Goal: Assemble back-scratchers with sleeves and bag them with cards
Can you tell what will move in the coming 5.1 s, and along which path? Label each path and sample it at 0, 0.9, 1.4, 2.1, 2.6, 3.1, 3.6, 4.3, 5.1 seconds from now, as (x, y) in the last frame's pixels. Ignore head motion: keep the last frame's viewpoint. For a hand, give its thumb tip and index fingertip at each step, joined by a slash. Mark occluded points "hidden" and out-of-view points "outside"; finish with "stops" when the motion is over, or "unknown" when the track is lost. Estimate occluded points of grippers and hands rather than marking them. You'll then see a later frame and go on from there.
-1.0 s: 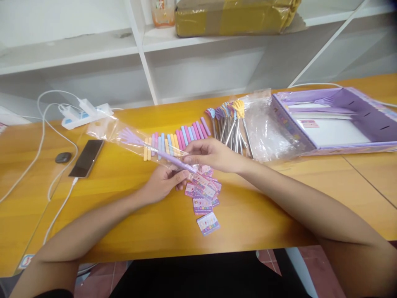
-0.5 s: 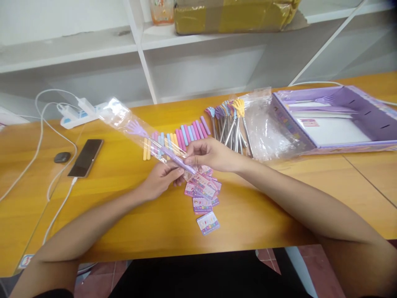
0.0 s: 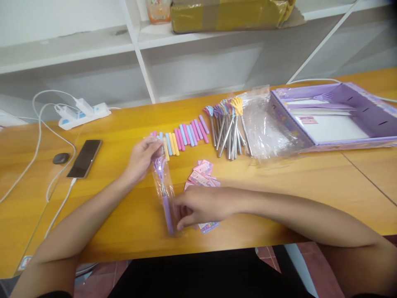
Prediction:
purple back-scratcher in clear bag: (164, 189) (173, 215) (173, 217) (177, 217) stops
pink printed card: (201, 169) (193, 174) (193, 172) (183, 158) (184, 160) (185, 162) (184, 167) stops
left hand: (163, 141)/(159, 146) (172, 152)/(173, 162) (171, 154)/(173, 164) (183, 169)/(180, 166) (184, 171)/(182, 164) (184, 171)/(183, 163) (183, 169)/(181, 160) (184, 172)/(186, 160) (183, 168)/(182, 157)
right hand: (177, 232)/(185, 223) (197, 180)/(199, 172) (196, 170)/(199, 170) (187, 155)/(190, 156) (189, 158)/(190, 158) (189, 160)/(190, 160) (183, 161)/(187, 157) (187, 151)/(187, 152) (185, 169)/(197, 168)

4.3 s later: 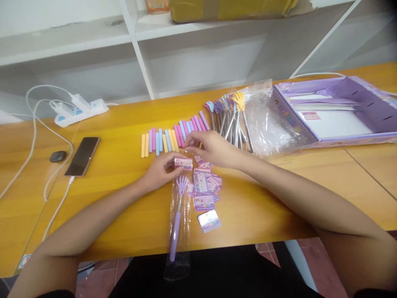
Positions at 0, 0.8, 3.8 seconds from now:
pink printed card: (184, 164) (183, 166) (289, 84)
left hand: (184, 169)/(186, 157) (183, 165)/(182, 154) (170, 149)/(176, 154)
right hand: (188, 148)/(187, 148) (186, 166)/(198, 165) (298, 94)/(296, 101)

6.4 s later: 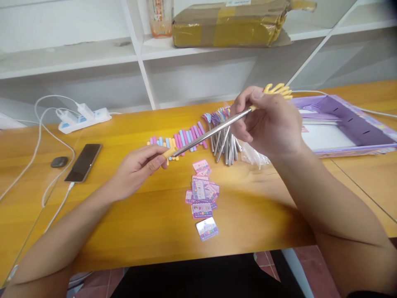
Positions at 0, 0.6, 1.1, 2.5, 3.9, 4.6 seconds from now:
telescopic back-scratcher with yellow claw: (230, 122) (224, 124) (213, 127) (187, 148) (196, 161) (207, 162)
yellow handle sleeve: (165, 155) (162, 154) (162, 152) (148, 162) hidden hidden
left hand: (165, 158)/(171, 162) (165, 155)/(171, 149) (165, 155)/(169, 152) (158, 157)/(157, 159) (140, 172)/(134, 177) (120, 173)/(120, 177)
right hand: (247, 94)/(242, 109) (248, 97)/(239, 116) (228, 107)/(208, 123) (211, 139)/(208, 146) (259, 153)/(246, 154) (301, 153)/(300, 159)

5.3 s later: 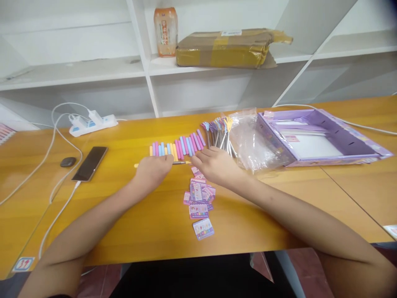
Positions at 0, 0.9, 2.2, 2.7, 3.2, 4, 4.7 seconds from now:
telescopic back-scratcher with yellow claw: (180, 162) (199, 152) (186, 152) (187, 156) (211, 157) (209, 160) (186, 163)
yellow handle sleeve: (141, 165) hidden hidden hidden (112, 165) (137, 175) (172, 173)
left hand: (160, 164)/(165, 165) (116, 156)/(116, 161) (160, 157)/(166, 156) (162, 162)/(169, 159) (105, 171)/(115, 166) (134, 180)/(140, 174) (175, 174)/(175, 175)
right hand: (198, 159)/(197, 165) (282, 143)/(271, 144) (213, 148)/(211, 152) (207, 152)/(204, 156) (305, 146)/(307, 151) (292, 148)/(277, 145) (246, 141)/(260, 137)

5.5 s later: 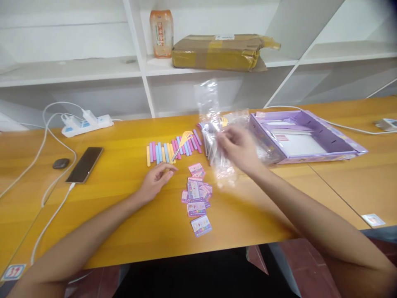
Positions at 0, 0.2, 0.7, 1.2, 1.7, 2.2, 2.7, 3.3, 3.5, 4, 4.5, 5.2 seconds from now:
telescopic back-scratcher with yellow claw: (177, 152) (180, 147) (190, 141) (178, 159) (173, 158) (157, 149) (140, 149) (143, 150) (146, 151) (151, 151) (163, 190) (167, 212)
yellow handle sleeve: (172, 165) (172, 163) (174, 158) (194, 165) (190, 164) (180, 157) (163, 160) (158, 161) (163, 164) (166, 167) (170, 216) (169, 243)
clear plastic bag: (214, 132) (168, 153) (147, 147) (115, 139) (123, 136) (115, 135) (131, 145) (147, 154) (146, 151) (149, 149) (162, 193) (170, 220)
left hand: (172, 172)/(176, 172) (175, 176)/(177, 177) (170, 166)/(168, 172) (135, 139)/(135, 147) (149, 149)/(150, 150) (140, 142)/(139, 147) (164, 160)/(162, 159) (163, 159)/(163, 159) (171, 167)/(170, 165) (171, 169)/(168, 165) (158, 159)/(158, 160) (159, 161)/(165, 171)
right hand: (215, 135)/(219, 138) (174, 155)/(181, 158) (179, 145)/(177, 148) (187, 164)/(186, 170) (178, 160)/(174, 162) (189, 169)/(179, 162) (170, 173)/(183, 168) (178, 170)/(176, 169) (172, 167)/(176, 167) (169, 174)/(176, 168) (178, 236)/(184, 222) (197, 188)/(197, 183)

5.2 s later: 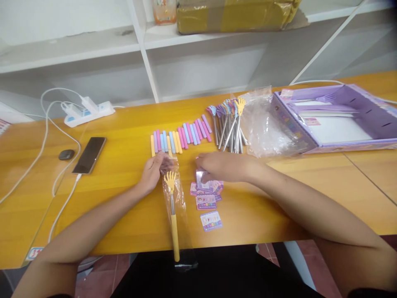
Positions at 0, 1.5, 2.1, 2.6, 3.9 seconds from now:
telescopic back-scratcher with yellow claw: (172, 205) (179, 205) (180, 208) stops
purple printed card: (202, 178) (182, 155) (181, 161) stops
left hand: (162, 152)/(169, 162) (177, 160)/(185, 165) (183, 168)/(186, 165) (181, 167)/(182, 159) (179, 165)/(177, 156)
right hand: (205, 180)/(205, 174) (185, 155)/(176, 143) (185, 159)/(175, 145) (183, 154)/(180, 144) (180, 167)/(178, 157)

